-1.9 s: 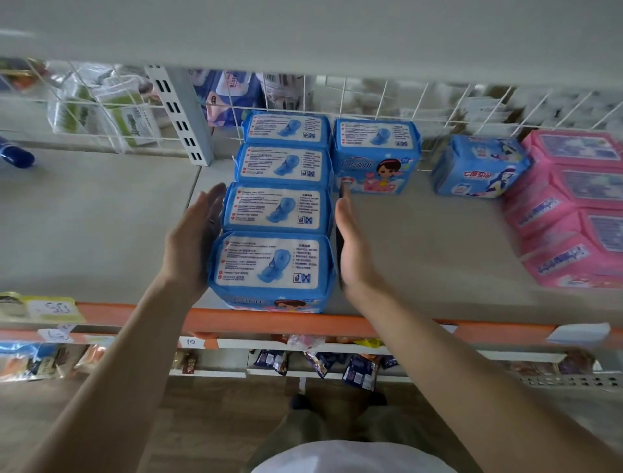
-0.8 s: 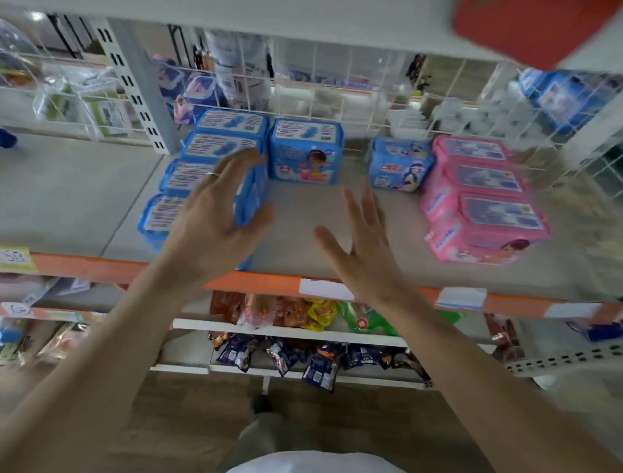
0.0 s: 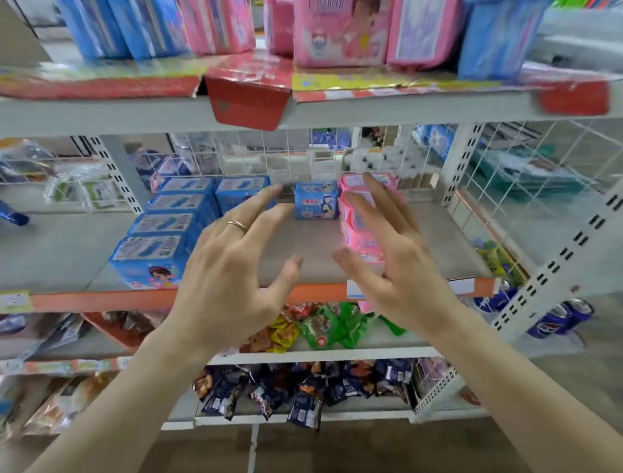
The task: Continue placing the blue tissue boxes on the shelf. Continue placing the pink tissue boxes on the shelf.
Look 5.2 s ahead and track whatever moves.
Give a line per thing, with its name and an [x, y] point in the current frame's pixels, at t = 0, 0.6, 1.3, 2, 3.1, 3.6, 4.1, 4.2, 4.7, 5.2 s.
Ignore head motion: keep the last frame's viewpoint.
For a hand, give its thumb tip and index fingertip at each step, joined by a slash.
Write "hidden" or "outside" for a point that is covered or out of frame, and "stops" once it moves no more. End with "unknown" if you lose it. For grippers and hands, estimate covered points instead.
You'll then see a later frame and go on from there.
pink tissue pack with cartoon girl: [343, 27] [343, 27] [343, 27] [343, 27] [341, 28] outside [334, 51] [337, 86] [250, 236] [301, 372]
left hand: [300, 261]/[292, 208] [158, 210]/[154, 128] [220, 120]/[216, 9] [393, 2]/outside [324, 12]/outside outside unknown
right hand: [336, 244]/[348, 190] [231, 200]/[279, 107] [332, 89]/outside outside [395, 22]/outside [402, 15]/outside unknown

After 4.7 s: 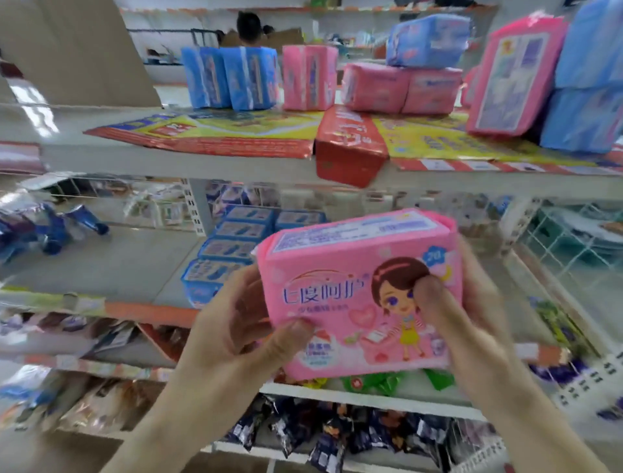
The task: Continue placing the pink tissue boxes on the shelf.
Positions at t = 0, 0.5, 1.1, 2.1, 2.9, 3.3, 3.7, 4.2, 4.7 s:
pink tissue pack with cartoon girl: [360, 295] [376, 430] [434, 389] [448, 302] [441, 298] stops
left hand: [318, 335]/[304, 275] [331, 449]/[330, 385] [412, 400]/[405, 366] [436, 326]/[425, 299] [427, 318]/[416, 287] [427, 316]/[412, 284] [423, 325]/[409, 304] [426, 314]/[411, 293] [424, 310]/[404, 284]
right hand: [416, 281]/[396, 225] [419, 422]/[399, 385] [469, 393]/[460, 360] [473, 320]/[477, 297] [457, 312]/[462, 285] [456, 308]/[461, 286] [453, 321]/[459, 297] [470, 317]/[481, 295] [473, 319]/[491, 291]

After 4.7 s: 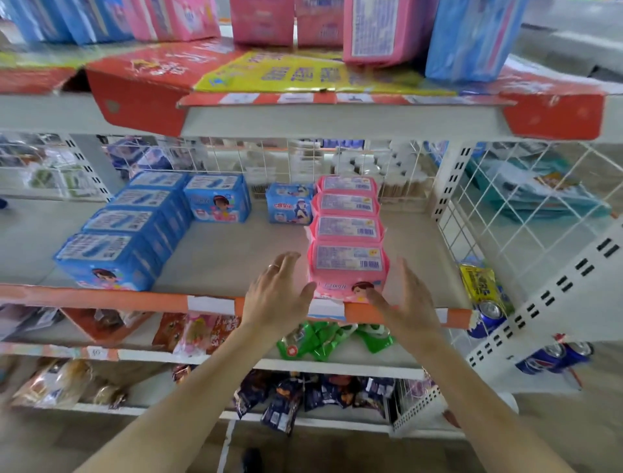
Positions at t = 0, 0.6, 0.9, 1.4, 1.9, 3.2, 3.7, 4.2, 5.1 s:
small blue tissue pack with red lettering: hidden hidden hidden hidden hidden outside [355, 46] [131, 264] [168, 329]
left hand: [313, 279]/[298, 251] [342, 343]/[327, 293] [290, 313]/[280, 255] outside outside outside unknown
right hand: [364, 286]/[393, 255] [363, 327]/[382, 272] [323, 315]/[349, 243] [27, 231]/[48, 139] [0, 110]/outside [566, 88]/outside [540, 113]/[579, 48] [256, 260]/[280, 205] [196, 334]/[226, 295]

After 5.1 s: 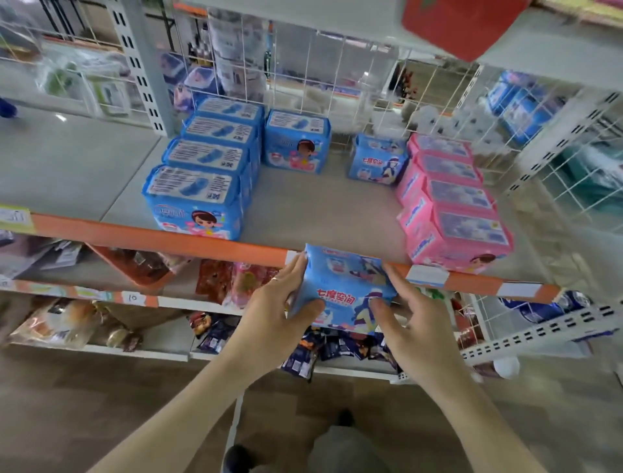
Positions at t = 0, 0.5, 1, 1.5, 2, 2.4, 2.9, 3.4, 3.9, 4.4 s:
small blue tissue pack with red lettering: [345, 290] [383, 200] [378, 177] [371, 175] [368, 172] [374, 174] [374, 174] [374, 175] stops
left hand: [320, 301]/[306, 254] [354, 218]/[353, 189] [356, 190]/[350, 160] [365, 196]/[352, 164] [357, 189]/[349, 165] [372, 192]/[360, 157] [363, 187]/[351, 164] [365, 189]/[351, 167] [372, 193]/[359, 163] [470, 276]/[443, 224]
right hand: [367, 296]/[384, 257] [395, 205]/[399, 173] [391, 185]/[393, 160] [378, 188]/[385, 141] [377, 183]/[382, 139] [380, 190]/[386, 144] [377, 190]/[391, 137] [385, 189]/[388, 144] [392, 178]/[406, 154] [495, 266]/[501, 212]

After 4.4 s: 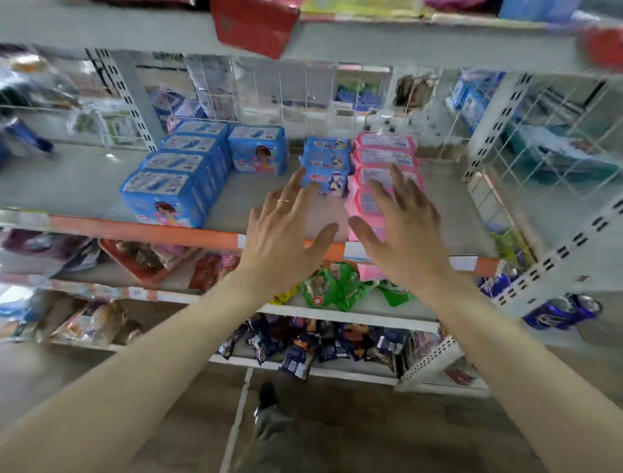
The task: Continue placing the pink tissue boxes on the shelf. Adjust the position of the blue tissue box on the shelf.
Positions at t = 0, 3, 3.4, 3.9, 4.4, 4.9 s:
small blue tissue pack with red lettering: [537, 10] outside [303, 221] [238, 299] [256, 260] [321, 305]
left hand: [332, 225]/[315, 187] [378, 129]/[362, 35] [227, 191]/[251, 141] [197, 287]/[202, 259] [271, 310]/[249, 239] [317, 329]/[310, 279]
right hand: [350, 215]/[369, 176] outside [345, 220]/[336, 101] [219, 324]/[275, 263] [246, 309]/[286, 240] [394, 285]/[390, 261]

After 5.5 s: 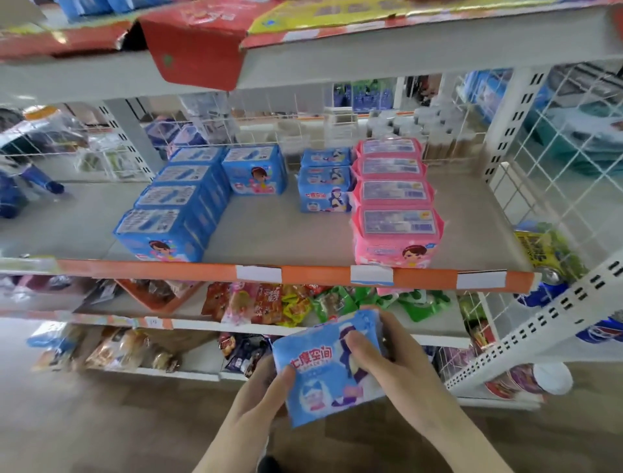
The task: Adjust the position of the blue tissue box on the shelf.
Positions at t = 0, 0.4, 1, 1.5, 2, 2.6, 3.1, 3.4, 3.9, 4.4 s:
small blue tissue pack with red lettering: [331, 367] [259, 320] [238, 285] [287, 256] [298, 231] [303, 222] [317, 212] [324, 208] [322, 208] [323, 202]
left hand: [298, 373]/[308, 349] [238, 326]/[251, 313] [218, 281]/[233, 277] [271, 249]/[279, 259] [281, 227]/[288, 234] [294, 235]/[292, 224] [304, 223]/[297, 208] [308, 219]/[299, 201] [316, 222]/[300, 204] [318, 218]/[302, 201]
right hand: [348, 329]/[347, 318] [279, 301]/[279, 300] [256, 282]/[255, 281] [308, 251]/[302, 250] [312, 229]/[311, 233] [305, 237]/[321, 215] [320, 235]/[340, 207] [329, 237]/[351, 205] [311, 236]/[349, 212] [317, 238]/[343, 201]

